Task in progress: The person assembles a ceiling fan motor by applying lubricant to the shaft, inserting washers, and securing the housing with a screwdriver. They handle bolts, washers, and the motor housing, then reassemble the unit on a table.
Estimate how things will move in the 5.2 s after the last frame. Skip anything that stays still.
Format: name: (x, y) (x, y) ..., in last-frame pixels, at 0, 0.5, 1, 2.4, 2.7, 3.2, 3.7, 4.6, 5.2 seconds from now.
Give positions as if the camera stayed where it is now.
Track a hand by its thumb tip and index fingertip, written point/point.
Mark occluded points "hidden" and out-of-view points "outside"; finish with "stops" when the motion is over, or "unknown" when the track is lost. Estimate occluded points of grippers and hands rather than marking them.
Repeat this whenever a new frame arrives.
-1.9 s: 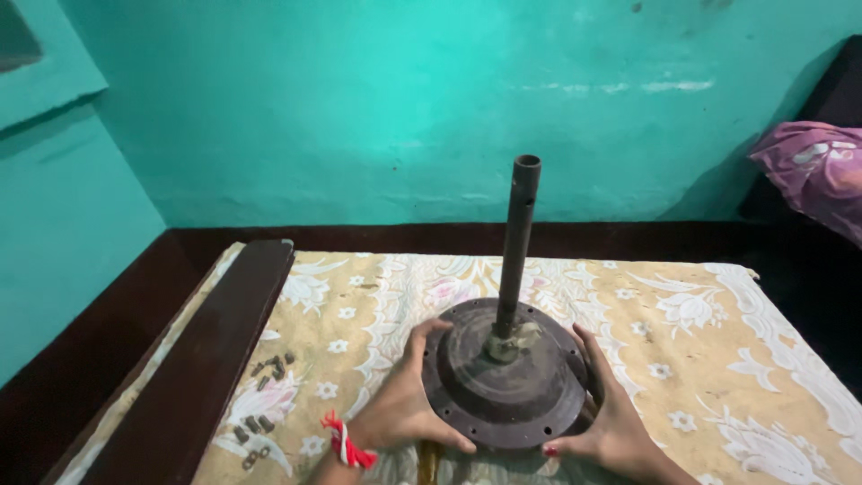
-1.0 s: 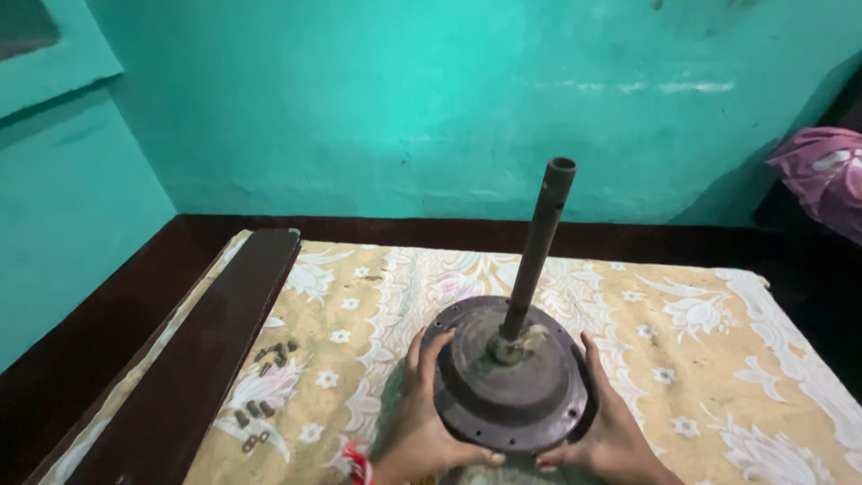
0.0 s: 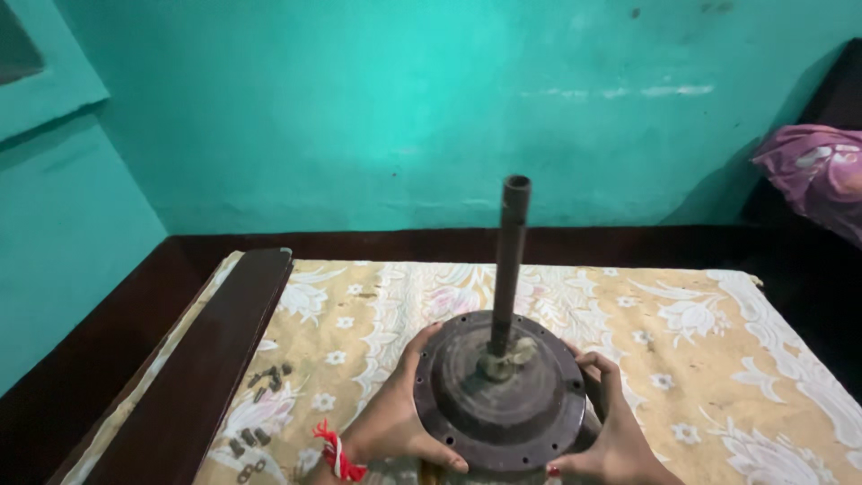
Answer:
left hand: (465, 468)/(431, 325) (461, 462)/(439, 326) (448, 455)/(427, 311) (478, 475)/(425, 348) (458, 479)/(437, 320) (500, 481)/(444, 352) (470, 470)/(423, 318) (471, 471)/(417, 317) (473, 465)/(447, 337)
right hand: (543, 465)/(576, 353) (546, 459)/(580, 349) (537, 474)/(581, 331) outside/(572, 335) outside/(585, 335) outside/(576, 339) (514, 475)/(602, 343) (522, 464)/(594, 328) (545, 462)/(582, 341)

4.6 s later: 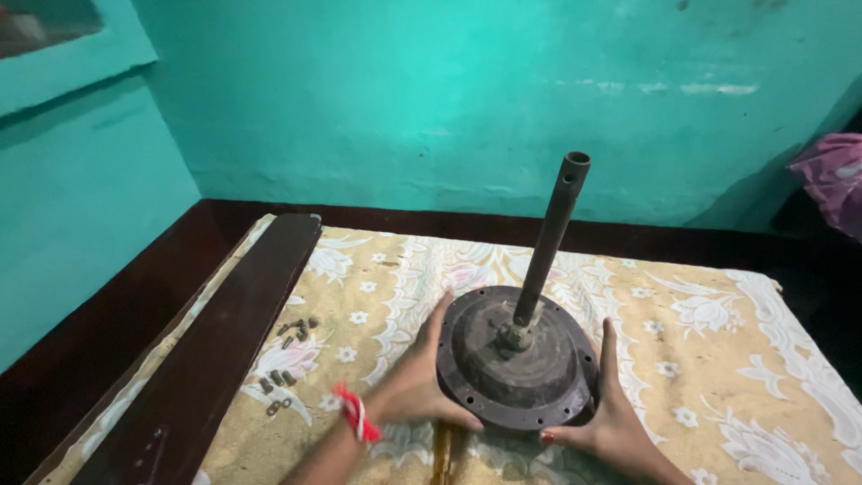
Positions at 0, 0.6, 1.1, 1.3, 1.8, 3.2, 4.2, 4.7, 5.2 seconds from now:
fan motor housing with stator and shaft: (516, 350) (525, 354) (521, 360) (514, 356) (521, 346) (657, 377) (643, 364) (609, 367) (637, 357)
round motor cover with silver ring: hidden hidden hidden hidden (444, 375) (509, 361) (485, 364) (473, 360) (473, 360)
left hand: (485, 435)/(444, 288) (487, 429)/(471, 310) (487, 438)/(471, 315) (488, 431)/(448, 296) (484, 415)/(444, 304) (437, 333)/(437, 333) (418, 336)/(419, 353) (507, 314)/(498, 280) (626, 276)/(621, 285)
right hand: (534, 434)/(615, 314) (555, 435)/(601, 327) (566, 417)/(583, 314) (539, 308)/(526, 298) (577, 287)/(552, 307) (840, 337)/(754, 345) (793, 334)/(731, 339) (727, 317)/(682, 330) (678, 322)/(646, 332)

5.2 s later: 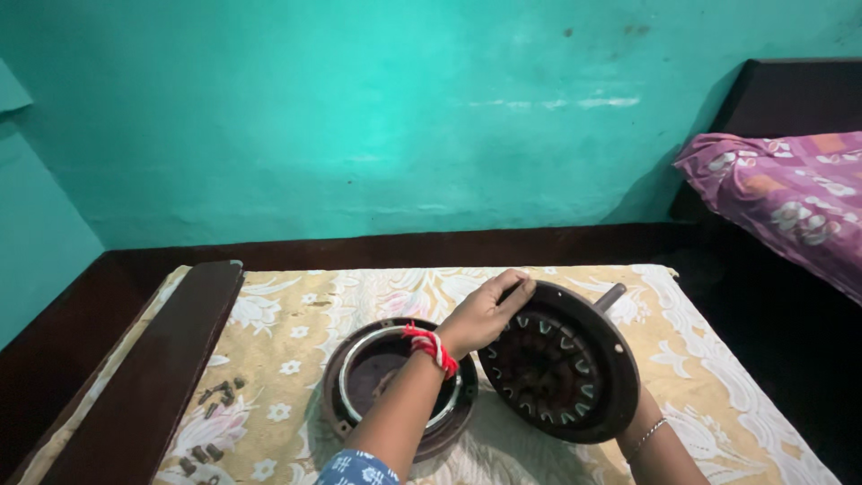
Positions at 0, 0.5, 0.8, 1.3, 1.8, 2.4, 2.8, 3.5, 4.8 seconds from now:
yellow-handled screwdriver: (390, 483) (390, 483) (390, 483) (390, 483) (390, 483) (390, 483) (390, 483) (390, 483) outside
left hand: (533, 286)/(533, 293) (512, 291)/(506, 266) (516, 298)/(497, 267) (440, 359)/(422, 316) (309, 361)/(300, 368) (133, 411)/(84, 378) (146, 415)/(98, 389) (413, 354)/(383, 310) (362, 456)/(338, 464)
right hand: (593, 319)/(567, 332) (613, 325)/(583, 327) (636, 302)/(603, 312) (604, 314)/(616, 288) (443, 367)/(428, 342) (358, 385)/(376, 326) (355, 371)/(374, 313) (522, 339)/(541, 273) (449, 404)/(451, 404)

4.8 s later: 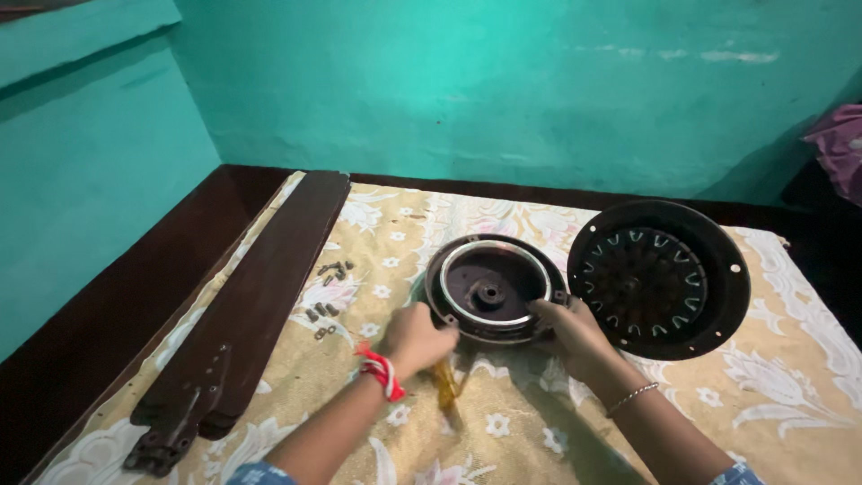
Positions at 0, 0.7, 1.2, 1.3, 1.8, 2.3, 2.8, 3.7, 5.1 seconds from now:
yellow-handled screwdriver: (446, 387) (381, 303) (374, 352) (387, 314) stops
left hand: (454, 328)/(432, 333) (347, 243)/(335, 235) (386, 288)/(380, 265) (398, 273)/(389, 260) (436, 275)/(433, 288) (436, 276)/(434, 264) (433, 276)/(437, 277) (440, 271)/(434, 259) (430, 264)/(433, 259)
right hand: (534, 303)/(534, 305) (532, 304)/(537, 303) (571, 332)/(568, 317) (573, 328)/(566, 316) (540, 296)/(542, 302) (545, 305)/(553, 287) (557, 298)/(552, 293) (566, 298)/(555, 306) (520, 247)/(505, 258)

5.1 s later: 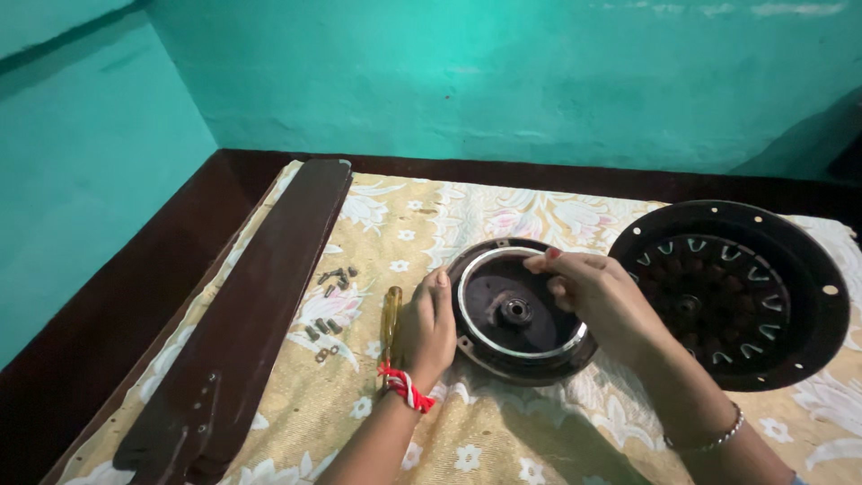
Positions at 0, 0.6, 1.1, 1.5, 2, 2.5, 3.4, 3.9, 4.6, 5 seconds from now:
fan motor housing with stator and shaft: (725, 294) (725, 294) (725, 294) (725, 294) (725, 294) (725, 294) (707, 301) (725, 299) (713, 300) (706, 299)
left hand: (439, 280)/(442, 271) (437, 280)/(440, 270) (441, 281)/(442, 272) (444, 281)/(442, 271) (470, 288)/(448, 244) (518, 293)/(505, 271) (683, 251)/(652, 229) (716, 232)/(666, 192) (654, 230)/(624, 217) (636, 227)/(620, 228)
right hand: (545, 261)/(526, 272) (524, 305)/(532, 297) (542, 299)/(541, 298) (574, 314)/(563, 298) (670, 289)/(656, 276) (861, 290)/(848, 283) (747, 288)/(717, 288) (722, 274)/(691, 272) (721, 268)/(687, 258) (727, 267)/(690, 255)

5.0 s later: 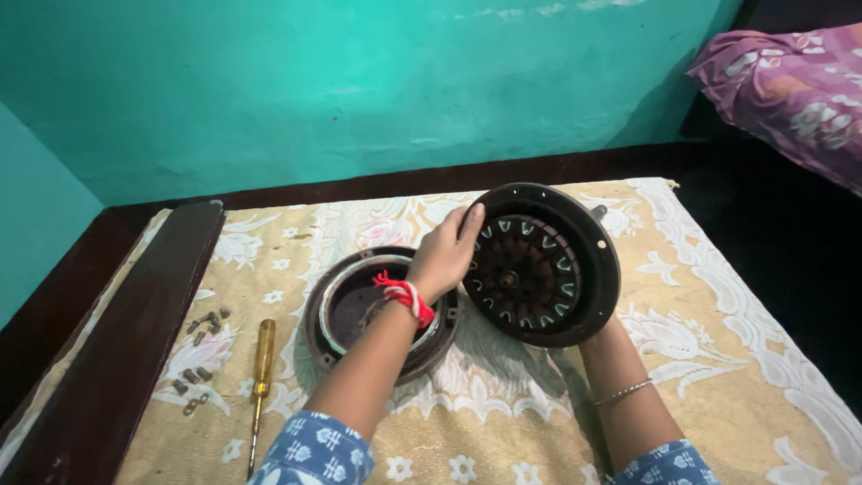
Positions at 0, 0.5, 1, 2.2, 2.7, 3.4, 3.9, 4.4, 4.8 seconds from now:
left hand: (476, 210)/(475, 212) (494, 231)/(466, 194) (545, 242)/(490, 190) (580, 322)/(536, 252) (583, 336)/(548, 260) (510, 281)/(500, 270) (478, 258)/(471, 263) (498, 274)/(495, 264) (498, 267)/(496, 259)
right hand: (569, 231)/(540, 225) (564, 232)/(535, 225) (562, 227)/(526, 214) (575, 232)/(538, 223) (583, 233)/(543, 224) (589, 232)/(543, 224) (591, 233)/(542, 225) stops

